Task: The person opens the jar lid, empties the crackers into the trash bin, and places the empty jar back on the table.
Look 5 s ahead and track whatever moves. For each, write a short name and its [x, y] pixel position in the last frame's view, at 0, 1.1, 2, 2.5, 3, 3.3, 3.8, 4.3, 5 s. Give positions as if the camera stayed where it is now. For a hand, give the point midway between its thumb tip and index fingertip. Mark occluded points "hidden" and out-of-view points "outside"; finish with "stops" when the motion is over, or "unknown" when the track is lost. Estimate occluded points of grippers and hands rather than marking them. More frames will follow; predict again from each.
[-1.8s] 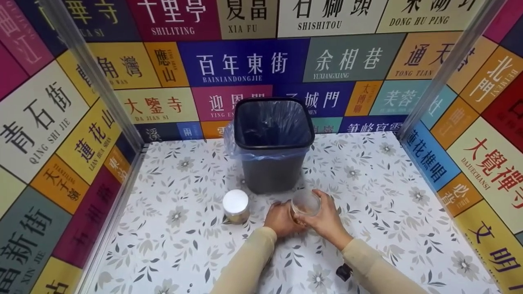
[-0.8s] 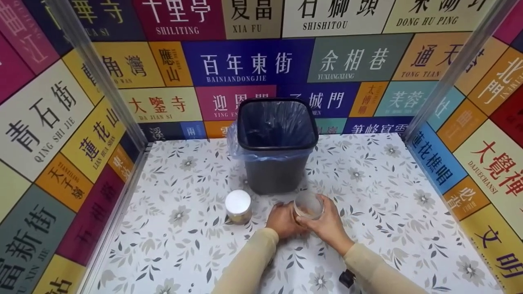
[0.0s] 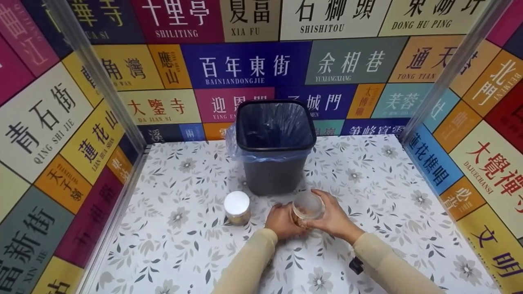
translucent plastic jar lid: [308, 204] [308, 203] [307, 203] [307, 203] [307, 204] [307, 204] [308, 203] [309, 199] [341, 188]
right hand: [312, 203] [311, 201] [310, 201] [310, 201] [312, 202] [313, 203] [311, 201] [312, 196] [345, 183]

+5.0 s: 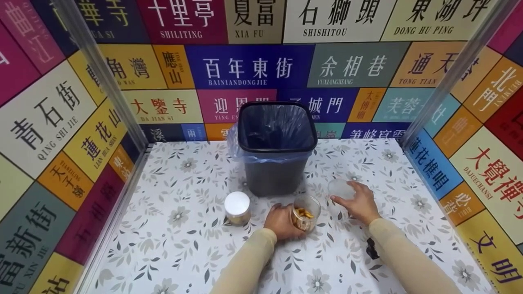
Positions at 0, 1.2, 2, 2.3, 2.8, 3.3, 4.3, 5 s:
clear plastic cracker jar: [305, 213] [305, 213] [304, 214] [305, 215] [306, 213] [295, 212] [241, 114] [259, 114]
translucent plastic jar lid: [341, 190] [337, 202] stops
left hand: [306, 218] [306, 218] [307, 219] [306, 218] [307, 218] [301, 216] [244, 121] [252, 105]
right hand: [345, 186] [344, 199] [345, 177] [326, 138] [310, 134] stops

